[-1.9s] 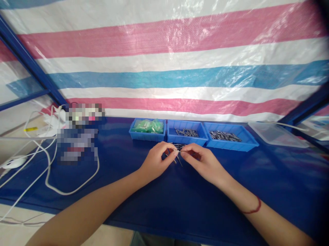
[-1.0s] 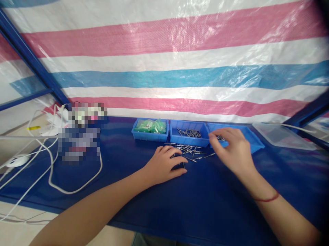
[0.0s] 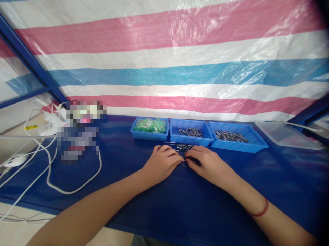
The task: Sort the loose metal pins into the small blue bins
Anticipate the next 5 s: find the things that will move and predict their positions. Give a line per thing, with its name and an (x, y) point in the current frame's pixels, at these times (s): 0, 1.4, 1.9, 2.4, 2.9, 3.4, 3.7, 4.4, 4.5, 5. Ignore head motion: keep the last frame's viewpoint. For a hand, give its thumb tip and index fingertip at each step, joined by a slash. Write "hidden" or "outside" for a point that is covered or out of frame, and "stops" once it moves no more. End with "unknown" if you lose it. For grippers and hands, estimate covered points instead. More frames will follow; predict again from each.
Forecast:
metal pin: (185, 159) (182, 155) (187, 144) (226, 133) hidden hidden hidden hidden hidden hidden
metal pin: hidden hidden hidden hidden hidden (181, 156) (182, 154) (182, 155) (182, 154) (190, 144)
left hand: (181, 162)/(184, 162) (183, 161)/(182, 160) (180, 156)/(179, 150) (177, 161)/(179, 156) (176, 158)/(179, 157) (180, 157)/(182, 155) (180, 155)/(180, 155) (181, 155)/(183, 155) (181, 155)/(183, 155) (182, 161)/(184, 151)
right hand: (188, 159)/(185, 160) (185, 155)/(184, 157) (196, 147)/(194, 150) (229, 133)/(231, 137) (191, 154)/(189, 156) (183, 160)/(181, 162) (185, 156)/(184, 159) (182, 159)/(181, 163) (182, 158)/(181, 161) (198, 145)/(197, 146)

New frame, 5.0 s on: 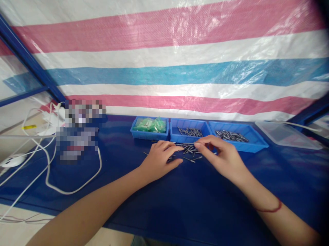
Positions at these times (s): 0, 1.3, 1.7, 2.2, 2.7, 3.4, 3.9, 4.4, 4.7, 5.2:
pile of loose metal pins: (188, 150) (188, 150) (188, 150) (187, 150) (184, 152) (184, 154) stops
left hand: (182, 161)/(184, 151) (161, 163)/(159, 145) (166, 161)/(158, 142) (167, 162)/(161, 147) (176, 161)/(176, 155) (177, 176)/(174, 144) (180, 174)/(176, 146) (177, 169)/(175, 147) (166, 166)/(171, 151) (170, 161)/(177, 156)
right hand: (199, 145)/(197, 146) (213, 161)/(210, 151) (216, 157)/(210, 155) (206, 157)/(198, 146) (197, 155)/(192, 153) (197, 156)/(195, 147) (195, 154)/(192, 148) (202, 156)/(199, 153) (220, 170)/(216, 163) (222, 163)/(217, 155)

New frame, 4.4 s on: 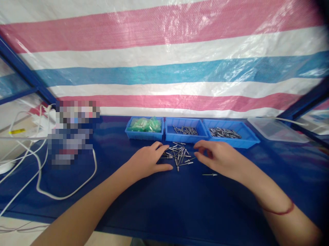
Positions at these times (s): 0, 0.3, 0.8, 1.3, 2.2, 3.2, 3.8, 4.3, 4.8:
metal pin: (210, 175) (210, 175) (210, 175) (210, 175) (191, 181) hidden hidden hidden hidden
metal pin: hidden hidden hidden hidden hidden hidden (177, 155) (178, 151) (186, 142)
left hand: (173, 169)/(171, 146) (162, 166)/(167, 151) (165, 161)/(173, 156) (190, 191)/(186, 155) (187, 181)/(184, 156) (180, 165)/(183, 159) (176, 153)/(176, 153) (176, 152)/(177, 151) (178, 157)/(179, 147)
right hand: (197, 155)/(194, 151) (215, 167)/(211, 160) (217, 161)/(212, 152) (213, 175)/(206, 159) (190, 175)/(190, 175) (185, 165)/(180, 169) (179, 157)/(178, 157) (179, 156)/(180, 157) (193, 145)/(192, 146)

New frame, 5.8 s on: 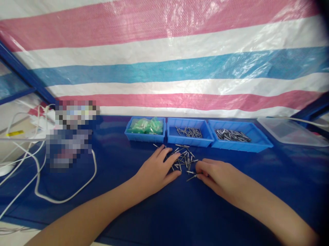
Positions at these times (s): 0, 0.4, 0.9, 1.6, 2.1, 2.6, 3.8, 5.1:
metal pin: (192, 178) (190, 173) (179, 161) (182, 162) (195, 147) hidden hidden hidden
metal pin: hidden hidden hidden hidden hidden hidden (182, 161) (227, 130)
left hand: (180, 173)/(180, 155) (178, 170)/(181, 155) (177, 160)/(179, 160) (179, 162)/(183, 162) (178, 161)/(181, 156) (157, 149)/(163, 145) (185, 167)/(183, 164) (176, 161)/(178, 155)
right hand: (200, 175)/(203, 181) (199, 174)/(203, 181) (185, 167)/(181, 171) (185, 166)/(181, 166) (204, 150)/(202, 152) (207, 143)/(205, 131) (186, 164)/(186, 166) (232, 130)/(232, 129)

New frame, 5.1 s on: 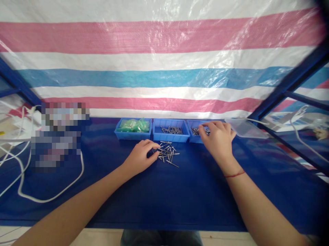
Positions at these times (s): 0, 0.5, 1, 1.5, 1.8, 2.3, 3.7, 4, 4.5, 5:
left hand: (159, 154)/(161, 149) (160, 154)/(160, 154) (161, 150)/(162, 150) (163, 153)/(163, 154) (164, 154)/(163, 156) (160, 149)/(160, 150) (166, 161)/(168, 162) (162, 153)/(164, 153) (162, 153)/(163, 152) (164, 154)/(166, 153)
right hand: (201, 127)/(202, 127) (168, 153)/(167, 148) (165, 151)/(164, 153) (164, 148)/(164, 151) (163, 150)/(163, 153) (166, 148)/(163, 150) (185, 136)/(185, 137) (167, 157)/(167, 156) (166, 150)/(167, 149) (168, 149)/(167, 151)

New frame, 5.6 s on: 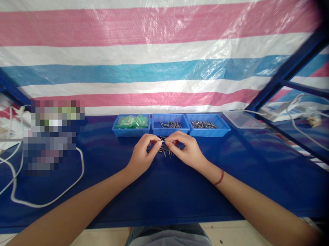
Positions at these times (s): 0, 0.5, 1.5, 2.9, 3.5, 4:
metal pin: (163, 141) (200, 116) hidden hidden hidden hidden
left hand: (160, 144)/(160, 143) (158, 144)/(159, 141) (160, 154)/(162, 153) (163, 149)/(166, 150) (164, 148)/(162, 151) (160, 146)/(161, 145)
right hand: (167, 144)/(165, 144) (204, 117)/(203, 117) (166, 149)/(163, 151) (165, 145)/(164, 146) (166, 144)/(163, 145) (167, 143)/(164, 142)

